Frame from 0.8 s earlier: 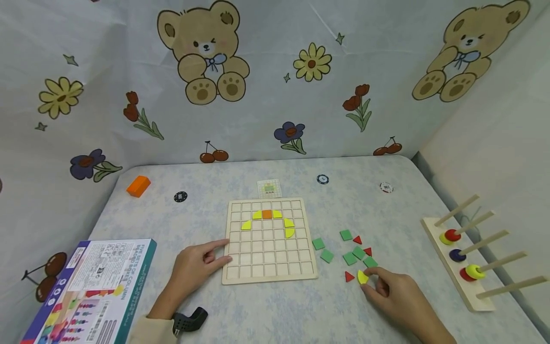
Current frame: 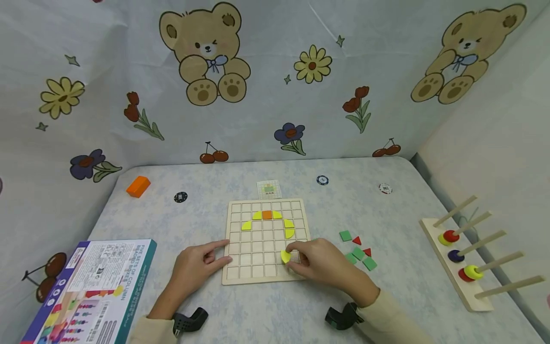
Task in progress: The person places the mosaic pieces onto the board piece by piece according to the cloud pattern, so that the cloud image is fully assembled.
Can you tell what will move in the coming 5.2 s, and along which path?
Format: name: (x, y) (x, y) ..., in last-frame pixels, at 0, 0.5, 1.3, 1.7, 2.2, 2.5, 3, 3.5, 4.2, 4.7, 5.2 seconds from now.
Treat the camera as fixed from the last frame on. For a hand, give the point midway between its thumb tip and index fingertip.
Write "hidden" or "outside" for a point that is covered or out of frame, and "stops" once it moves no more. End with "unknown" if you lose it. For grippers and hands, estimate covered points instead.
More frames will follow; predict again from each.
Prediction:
yellow quarter-circle tile: (285, 257) (244, 241) (245, 235) stops
green square tile: (318, 245) (318, 245) (318, 245) (318, 245) (318, 245) (318, 245) (318, 245) (320, 245) (318, 238) (300, 229) (267, 226)
right hand: (290, 262) (249, 244) (249, 237) (251, 238) (278, 221) (310, 226) (322, 246) (324, 247) (323, 242) (306, 235) (272, 230)

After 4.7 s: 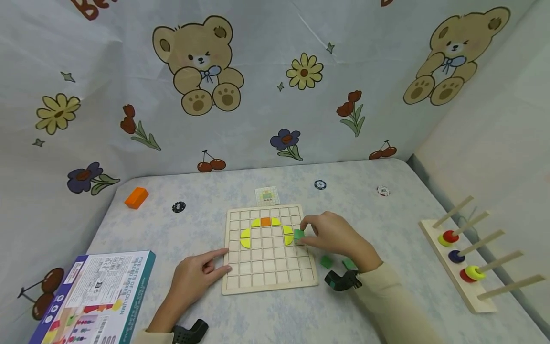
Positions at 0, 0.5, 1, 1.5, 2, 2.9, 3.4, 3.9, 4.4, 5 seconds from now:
green square tile: (298, 234) (265, 232) (256, 232) stops
green square tile: (344, 240) (344, 240) (344, 240) (344, 240) (344, 240) (344, 240) (342, 239) (319, 232) (285, 234) (266, 232)
right hand: (304, 240) (270, 236) (260, 233) (263, 229) (325, 232) (349, 244) (346, 242) (323, 237) (289, 237) (269, 233)

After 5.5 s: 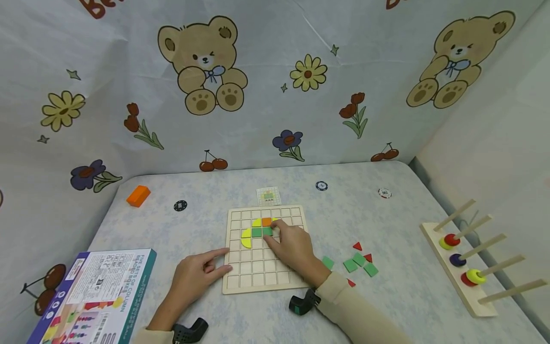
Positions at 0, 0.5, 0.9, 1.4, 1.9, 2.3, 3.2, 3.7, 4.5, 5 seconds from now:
green square tile: (328, 262) (328, 262) (328, 262) (327, 263) (327, 262) (322, 260) (278, 229) stops
right hand: (271, 232) (286, 216) (333, 241) (334, 266) (333, 266) (328, 261) (283, 229) (283, 230) (315, 227) (379, 272)

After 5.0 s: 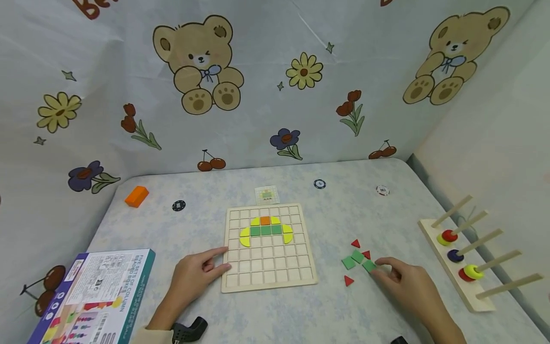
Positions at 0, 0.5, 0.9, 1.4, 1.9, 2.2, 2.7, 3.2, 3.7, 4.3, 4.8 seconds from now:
green square tile: (370, 267) (367, 263) (329, 247) (281, 236) (277, 239) stops
green square tile: (358, 256) (358, 256) (358, 256) (358, 256) (358, 256) (358, 256) (358, 256) (355, 254) (356, 255) (354, 254) (315, 245)
right hand: (377, 269) (376, 269) (336, 253) (286, 239) (283, 241) (284, 240) (340, 232) (362, 256) (363, 259) (359, 259) (321, 249)

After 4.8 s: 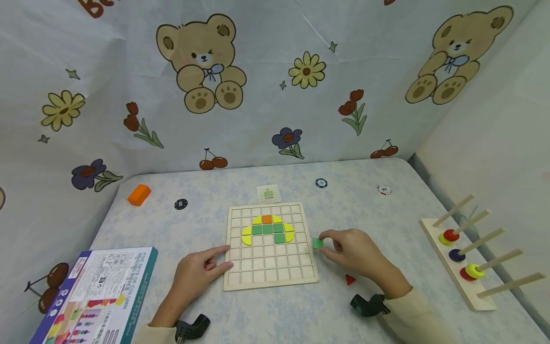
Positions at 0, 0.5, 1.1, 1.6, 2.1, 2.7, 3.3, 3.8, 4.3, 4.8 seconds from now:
green square tile: (317, 244) (269, 234) stops
green square tile: (349, 260) (349, 260) (349, 260) (349, 260) (349, 260) (349, 260) (347, 256) (340, 251) (294, 248) (260, 238)
right hand: (323, 248) (274, 239) (271, 241) (275, 235) (323, 236) (356, 263) (352, 261) (345, 257) (299, 252) (263, 240)

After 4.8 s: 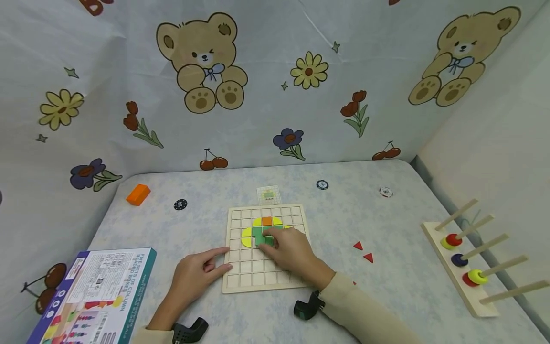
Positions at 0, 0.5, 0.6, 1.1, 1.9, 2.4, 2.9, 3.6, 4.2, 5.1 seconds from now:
red triangle tile: (354, 283) (354, 283) (354, 283) (354, 283) (354, 283) (348, 281) (329, 271) (262, 255) stops
right hand: (263, 242) (259, 244) (259, 243) (264, 239) (353, 281) (350, 285) (332, 275) (263, 257) (257, 256) (343, 251)

